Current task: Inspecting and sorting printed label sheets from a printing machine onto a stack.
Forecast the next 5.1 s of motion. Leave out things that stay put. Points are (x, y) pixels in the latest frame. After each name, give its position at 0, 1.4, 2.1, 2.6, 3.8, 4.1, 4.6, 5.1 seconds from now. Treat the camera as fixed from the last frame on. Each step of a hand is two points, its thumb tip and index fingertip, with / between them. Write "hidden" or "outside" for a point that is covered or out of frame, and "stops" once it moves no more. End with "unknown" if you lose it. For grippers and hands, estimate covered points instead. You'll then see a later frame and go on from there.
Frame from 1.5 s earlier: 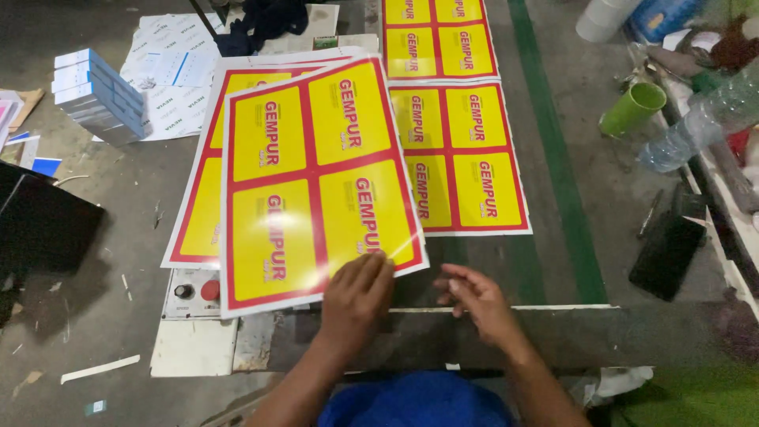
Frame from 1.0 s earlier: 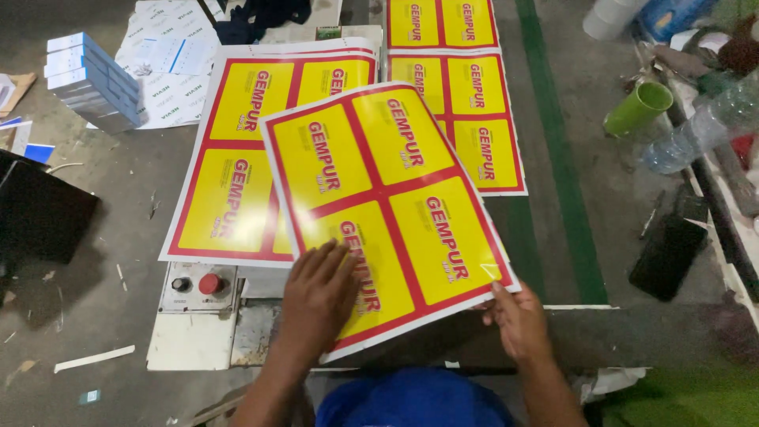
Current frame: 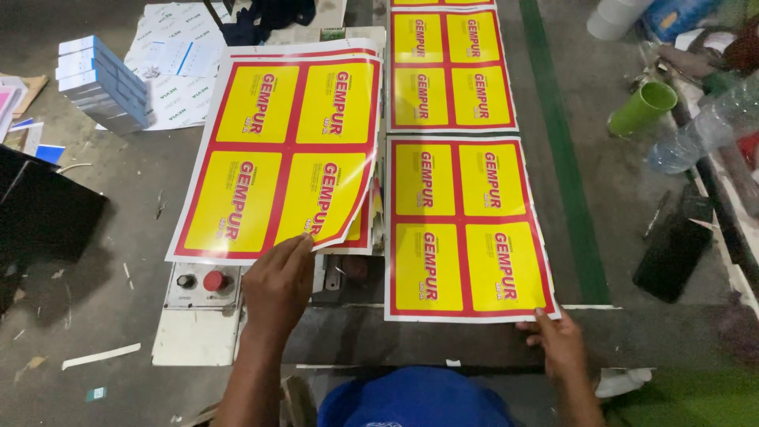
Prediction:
yellow and red label sheet: (463, 222) outside stops
yellow and red label sheet: (288, 149) (399, 208) (472, 237) (460, 211) outside stops
yellow and red label sheet: hidden (271, 144) (287, 148) (291, 149) (399, 199) (464, 210) (469, 237) (463, 214)
left hand: (310, 252)/(307, 238) (333, 260)/(324, 242) (295, 246)/(292, 235) (306, 248)/(299, 238) (338, 252)/(329, 234) (328, 261)/(323, 242) (305, 248)/(299, 238) (302, 251)/(299, 237)
right hand: (538, 309)/(538, 304) (509, 292)/(504, 289) (551, 329)/(547, 323) (529, 294)/(528, 291) (504, 287)/(497, 280) (543, 303)/(542, 296) (548, 329)/(546, 323) (528, 305)/(525, 302)

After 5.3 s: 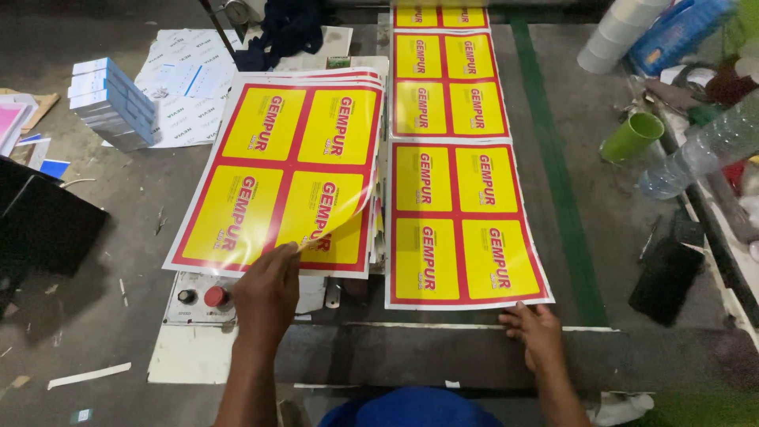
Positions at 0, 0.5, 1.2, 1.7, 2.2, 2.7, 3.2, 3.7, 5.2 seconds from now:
yellow and red label sheet: (459, 218) (445, 78) stops
yellow and red label sheet: (288, 167) (333, 193) (435, 224) (470, 251) (461, 233) (456, 190) stops
yellow and red label sheet: hidden (226, 169) (226, 169) (294, 167) (295, 169) (308, 188) (363, 212) (456, 245) (459, 209)
yellow and red label sheet: hidden hidden hidden hidden hidden (246, 162) (246, 162) (246, 162) (299, 184)
left hand: (296, 259)/(293, 248) (394, 301)/(393, 282) (344, 288)/(322, 247) (307, 264)/(306, 251) (314, 260)/(309, 249) (350, 288)/(348, 272) (422, 328)/(413, 297) (329, 286)/(313, 256) (316, 271)/(313, 259)
right hand: (520, 303)/(517, 299) (460, 304)/(452, 289) (518, 319)/(515, 316) (542, 346)/(539, 341) (526, 323)/(525, 323) (511, 315)/(506, 306) (466, 296)/(459, 293) (533, 335)/(527, 332) (518, 283)/(515, 282)

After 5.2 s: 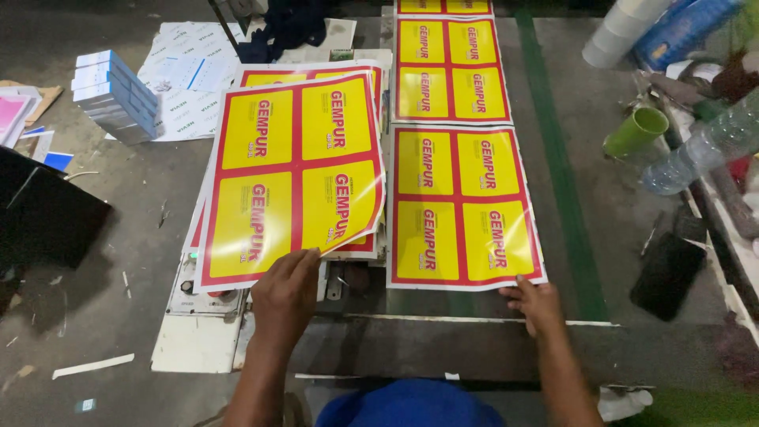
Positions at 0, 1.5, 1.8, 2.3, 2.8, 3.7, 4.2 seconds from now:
yellow and red label sheet: (460, 202) (445, 91) stops
yellow and red label sheet: (296, 172) (491, 228) (479, 239) (456, 212) (452, 39) stops
yellow and red label sheet: hidden (297, 154) (298, 160) (300, 165) (314, 183) (446, 227) (470, 247)
yellow and red label sheet: hidden hidden hidden hidden (217, 162) (217, 162) (296, 154)
left hand: (316, 262)/(313, 250) (316, 271)/(314, 253) (302, 253)/(298, 242) (312, 259)/(307, 250) (356, 286)/(349, 270) (325, 277)/(309, 247) (297, 249)/(295, 238)
right hand: (519, 277)/(516, 276) (541, 331)/(538, 325) (534, 340)/(532, 337) (508, 299)/(506, 297) (488, 302)/(484, 292) (529, 323)/(523, 317) (539, 347)/(536, 338)

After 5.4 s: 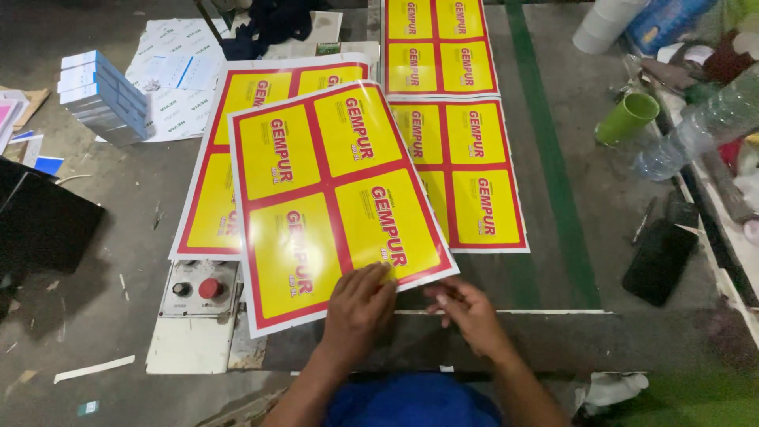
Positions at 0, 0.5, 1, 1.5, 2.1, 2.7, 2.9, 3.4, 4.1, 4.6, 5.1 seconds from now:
yellow and red label sheet: (332, 192) (383, 208) (470, 228) (459, 239) (435, 61) stops
yellow and red label sheet: (223, 160) (223, 160) (223, 160) (289, 158) (284, 161) (337, 196) (354, 199) (458, 222) (455, 226) outside outside
yellow and red label sheet: hidden hidden hidden hidden hidden (233, 148) (233, 148) (233, 148) (290, 154) (289, 167) (356, 202)
left hand: (393, 295)/(391, 279) (387, 301)/(384, 285) (326, 269)/(312, 242) (314, 256)/(310, 246) (300, 258)/(296, 247) (411, 303)/(405, 288) (391, 304)/(384, 278) (317, 275)/(303, 250) (301, 254)/(296, 246) (303, 260)/(298, 252) (427, 313)/(423, 292)
right hand: (442, 297)/(435, 283) (480, 292)/(477, 282) (547, 327)/(544, 322) (531, 333)/(528, 329) (524, 294)/(522, 287) (426, 291)/(421, 276) (457, 288)/(451, 276) (545, 325)/(540, 318) (534, 325)/(531, 319) (527, 297)/(527, 290) (447, 289)/(439, 285)

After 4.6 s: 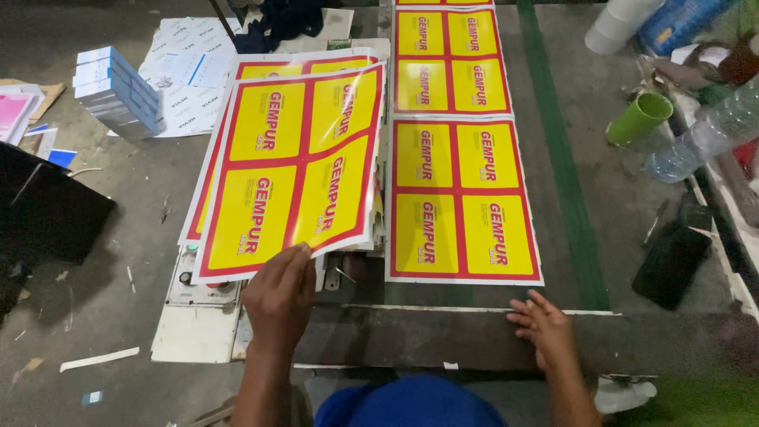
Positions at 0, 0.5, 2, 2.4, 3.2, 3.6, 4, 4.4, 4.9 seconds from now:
yellow and red label sheet: (299, 165) (364, 201) (460, 228) (454, 200) (456, 147) (439, 39) stops
yellow and red label sheet: hidden (253, 147) (301, 159) (300, 166) (304, 180) (329, 181) (368, 176) (454, 185) (462, 215)
yellow and red label sheet: hidden hidden hidden hidden (212, 140) (212, 140) (212, 140) (212, 140) (273, 119)
left hand: (309, 257)/(305, 250) (432, 313)/(428, 293) (315, 261)/(312, 245) (321, 265)/(317, 250) (337, 270)/(333, 256) (391, 272)/(392, 254) (421, 284)/(415, 259) (345, 271)/(321, 228) (312, 250)/(313, 233)
right hand: (531, 301)/(531, 294) (451, 291)/(444, 287) (522, 325)/(520, 320) (513, 287)/(507, 287) (473, 220)/(485, 205) (443, 255)/(437, 242) (465, 259)/(459, 255) (527, 283)/(522, 280) (528, 305)/(525, 299)

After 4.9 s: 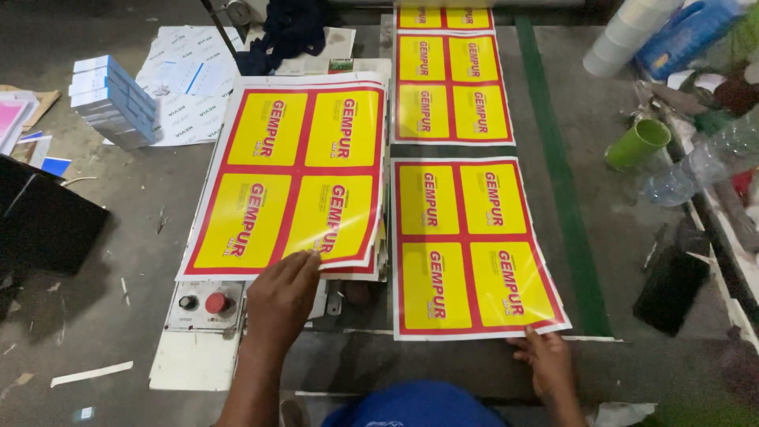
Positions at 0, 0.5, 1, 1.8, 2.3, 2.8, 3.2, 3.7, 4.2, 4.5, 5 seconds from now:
yellow and red label sheet: (467, 241) (468, 203) (486, 60) (486, 60) (486, 60) (486, 60) (486, 60) (486, 60) (486, 60) (486, 60) hidden
yellow and red label sheet: (296, 173) (320, 180) (364, 208) (470, 245) (472, 245) (472, 211) (476, 110) stops
yellow and red label sheet: hidden hidden (240, 173) (240, 173) (301, 173) (295, 177) (331, 196) (383, 218) (476, 239) (476, 252) (459, 227)
yellow and red label sheet: hidden hidden hidden hidden hidden hidden (276, 175) (276, 175) (276, 175) (325, 172) (322, 182)
left hand: (316, 274)/(317, 257) (314, 265)/(308, 252) (413, 297)/(409, 280) (330, 292)/(319, 258) (314, 269)/(313, 255) (299, 269)/(297, 256) (380, 292)/(379, 276) (372, 294)/(368, 279) (317, 287)/(311, 261) (299, 270)/(301, 257) (306, 268)/(303, 254)
right hand: (530, 328)/(527, 322) (506, 279)/(501, 278) (434, 301)/(426, 286) (534, 328)/(530, 324) (521, 340)/(518, 334) (512, 295)/(506, 293) (452, 303)/(446, 287) (473, 302)/(468, 296) (534, 339)/(531, 333) (536, 353)/(534, 345) (514, 315)/(510, 311)

